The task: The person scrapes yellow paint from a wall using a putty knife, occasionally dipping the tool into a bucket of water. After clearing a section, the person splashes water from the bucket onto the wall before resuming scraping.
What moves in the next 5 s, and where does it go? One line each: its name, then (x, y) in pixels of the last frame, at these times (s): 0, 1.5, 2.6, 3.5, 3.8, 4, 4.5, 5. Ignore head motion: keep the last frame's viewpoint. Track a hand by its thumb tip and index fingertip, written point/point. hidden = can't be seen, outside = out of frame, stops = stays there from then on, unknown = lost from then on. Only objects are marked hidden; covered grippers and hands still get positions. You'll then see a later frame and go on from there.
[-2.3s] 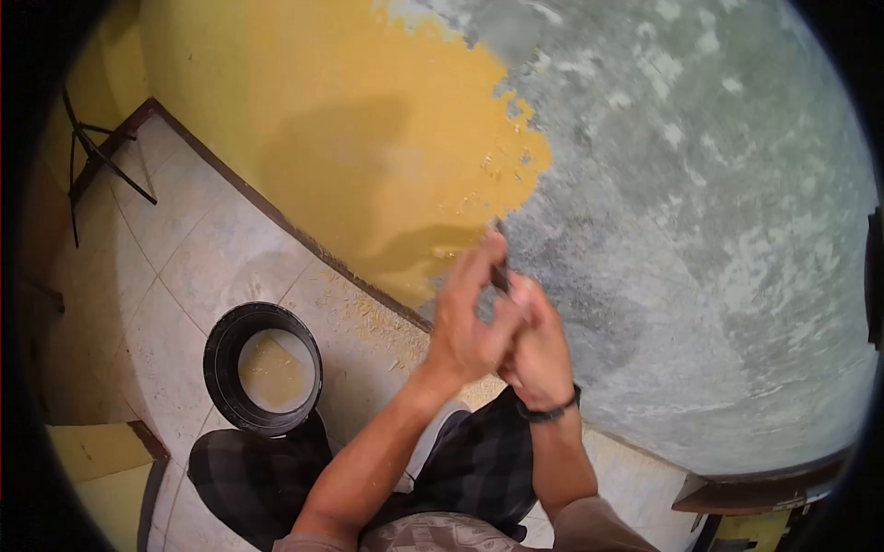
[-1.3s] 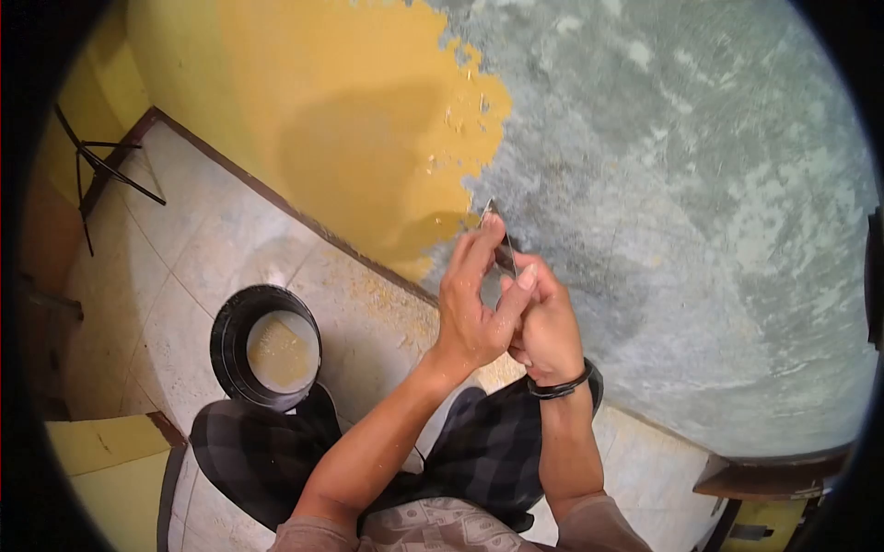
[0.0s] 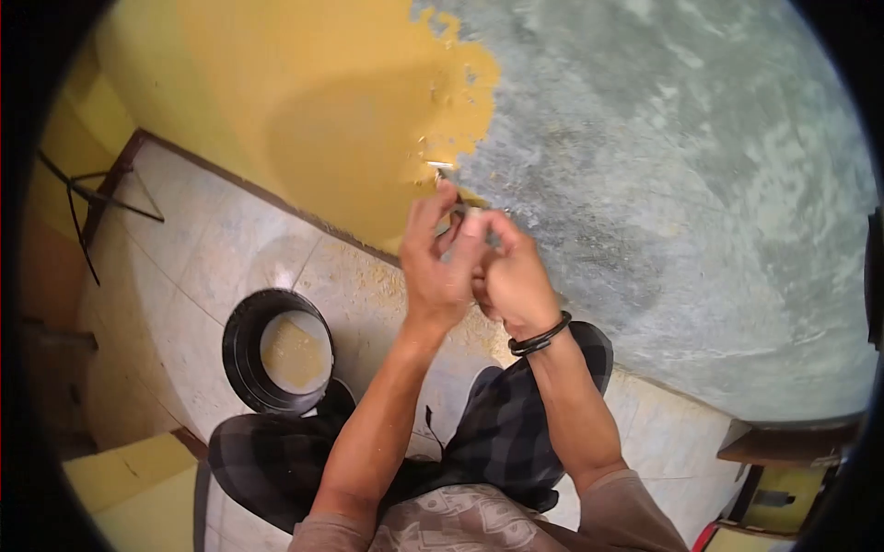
metal putty knife with wooden handle: (457, 211) (477, 226) (497, 254) (502, 256) (448, 217) (487, 243) (518, 264) (566, 279)
left hand: (489, 225)/(466, 188) (493, 241)/(474, 205) (509, 261)/(487, 222) (505, 261)/(487, 221) (464, 228)/(445, 195) (504, 256)/(487, 216) (549, 292)/(514, 236) (589, 307)/(560, 242)
right hand: (479, 245)/(473, 224) (474, 263)/(471, 250) (495, 272)/(491, 258) (494, 282)/(493, 266) (450, 251)/(450, 238) (486, 279)/(485, 260) (515, 291)/(518, 269) (565, 310)/(566, 280)

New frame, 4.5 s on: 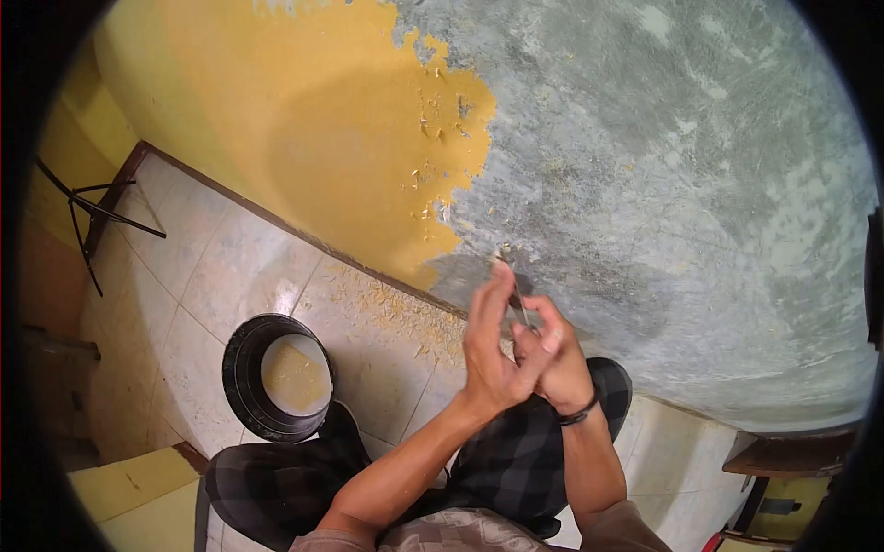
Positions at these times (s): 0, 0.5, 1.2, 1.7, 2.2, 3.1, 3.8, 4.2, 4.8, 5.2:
metal putty knife with wooden handle: (518, 302) (568, 321) (490, 272) (445, 247) (409, 234) (409, 236) (479, 271) (463, 267) (483, 276) (503, 276)
left hand: (549, 334)/(514, 275) (590, 351)/(561, 284) (516, 293)/(484, 238) (473, 265)/(442, 224) (419, 241)/(404, 208) (433, 244)/(401, 199) (509, 300)/(466, 226) (497, 296)/(454, 224) (517, 300)/(476, 223) (552, 329)/(498, 246)
right hand: (515, 328)/(518, 305) (565, 350)/(568, 319) (489, 290)/(487, 270) (461, 269)/(448, 254) (415, 268)/(410, 250) (424, 236)/(406, 238) (483, 292)/(485, 269) (488, 271)/(464, 270) (495, 287)/(483, 269) (512, 300)/(518, 252)

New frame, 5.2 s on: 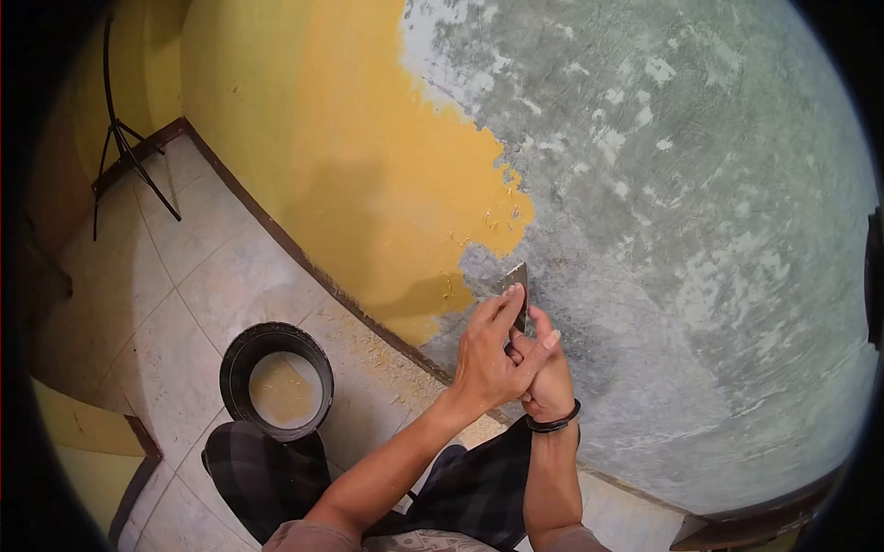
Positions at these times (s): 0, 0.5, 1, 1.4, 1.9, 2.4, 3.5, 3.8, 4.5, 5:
metal putty knife with wooden handle: (518, 312) (516, 304) (502, 298) (510, 305) (510, 301) (514, 307) (495, 291) (486, 286) (478, 272) (482, 278)
left hand: (547, 339)/(521, 292) (545, 324)/(514, 277) (527, 313)/(505, 276) (529, 318)/(510, 275) (519, 298)/(513, 271) (520, 294)/(509, 280) (493, 261)/(501, 291) (480, 253)/(489, 283) (473, 244)/(487, 268) (476, 253)/(488, 282)
right hand: (521, 328)/(523, 305) (520, 321)/(519, 302) (510, 311)/(505, 296) (518, 315)/(519, 289) (510, 327)/(512, 299) (518, 330)/(518, 300) (495, 310)/(496, 289) (485, 302)/(487, 283) (474, 285)/(477, 267) (480, 301)/(484, 281)

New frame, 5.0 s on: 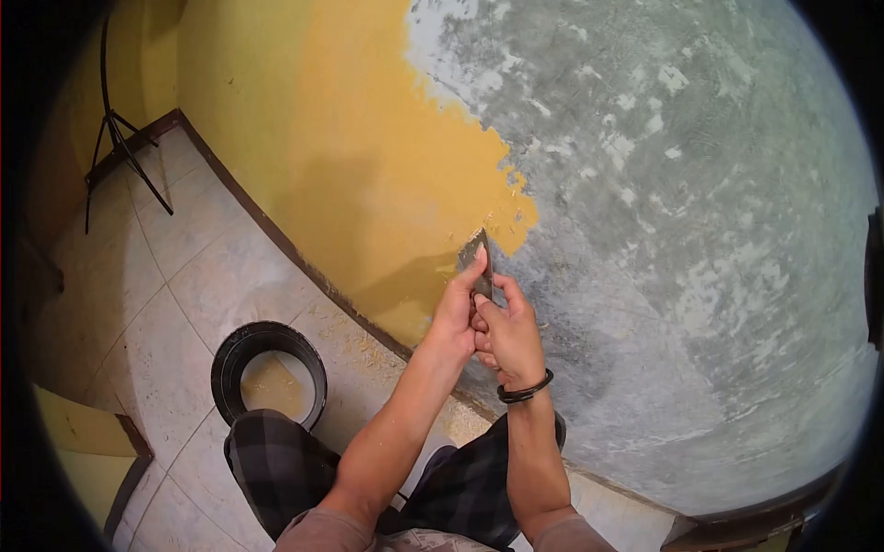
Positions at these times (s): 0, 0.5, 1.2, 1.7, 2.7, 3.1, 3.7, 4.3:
metal putty knife with wooden handle: (482, 282) (514, 308) (511, 302) (498, 290) (526, 303) (512, 280) (511, 292) (492, 260)
left hand: (476, 256)/(488, 286) (511, 271)/(514, 303) (508, 265)/(513, 295) (493, 252)/(502, 282) (519, 267)/(525, 297) (506, 241)/(511, 278) (506, 250)/(514, 284) (490, 228)/(506, 252)
right hand: (481, 305)/(484, 284) (520, 326)/(521, 302) (517, 318)/(519, 299) (500, 301)/(503, 288) (526, 319)/(530, 302) (510, 292)/(513, 280) (505, 303)/(510, 288) (490, 276)/(496, 261)

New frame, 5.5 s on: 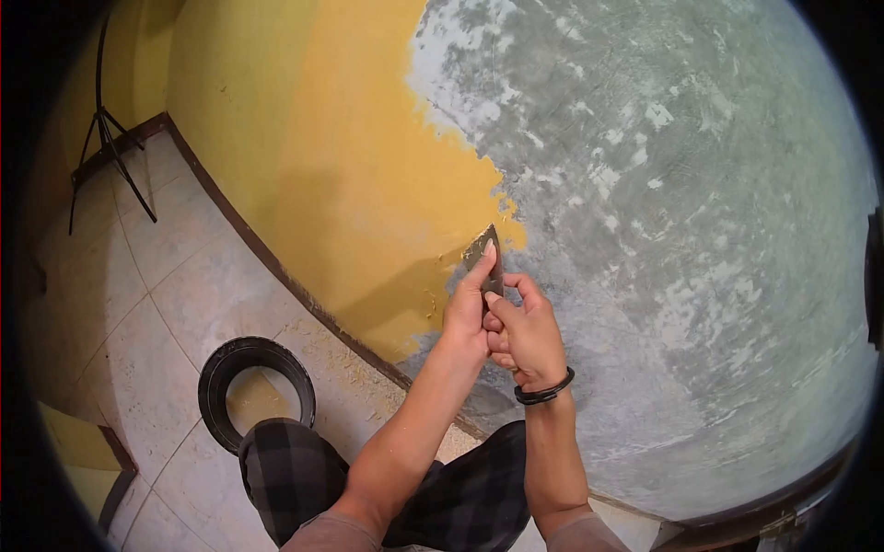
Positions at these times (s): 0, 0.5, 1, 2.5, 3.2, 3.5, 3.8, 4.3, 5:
metal putty knife with wooden handle: (492, 282) (504, 298) (510, 308) (525, 305) (525, 296) (511, 286) (474, 376) (484, 370) (399, 293)
left hand: (487, 243)/(497, 276) (501, 264)/(508, 290) (506, 265)/(511, 300) (527, 270)/(526, 300) (517, 249)/(523, 275) (507, 245)/(514, 278) (466, 356)/(477, 377) (469, 365)/(475, 390) (369, 331)/(381, 340)
right hand: (492, 294)/(497, 284) (502, 314)/(510, 303) (505, 317)/(513, 308) (526, 329)/(526, 309) (524, 313)/(527, 300) (512, 303)/(513, 290) (471, 393)/(473, 379) (486, 397)/(488, 375) (405, 311)/(409, 298)

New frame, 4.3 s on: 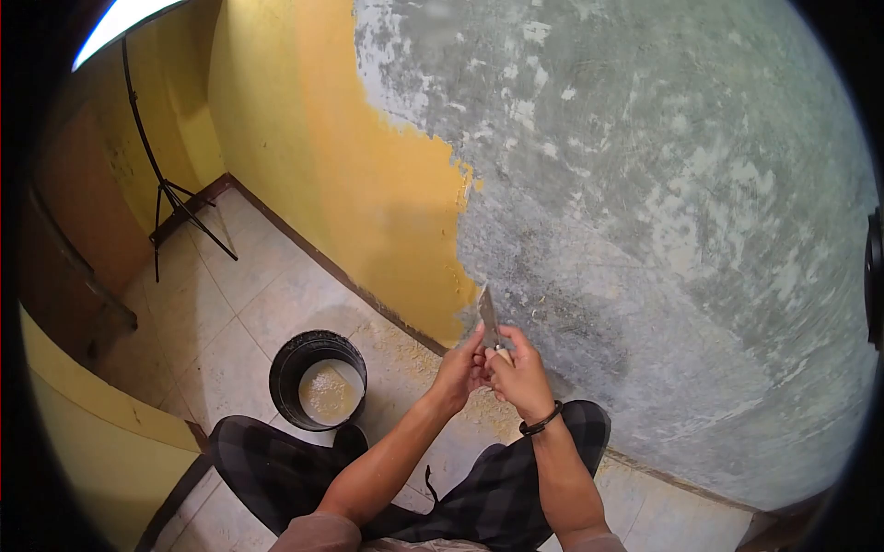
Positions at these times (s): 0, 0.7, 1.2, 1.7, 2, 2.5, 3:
metal putty knife with wooden handle: (490, 328) (415, 270) (475, 328) (451, 299) (454, 314) (482, 323) (484, 322)
left hand: (477, 325)/(490, 351) (400, 308)/(410, 316) (414, 309)/(417, 308) (456, 306)/(448, 288) (458, 319)/(451, 300) (488, 330)/(471, 303) (485, 321)/(467, 295)
right hand: (487, 353)/(492, 332) (420, 284)/(425, 273) (476, 349)/(482, 334) (456, 313)/(463, 299) (456, 331)/(463, 311) (490, 343)/(491, 321) (499, 335)/(503, 321)

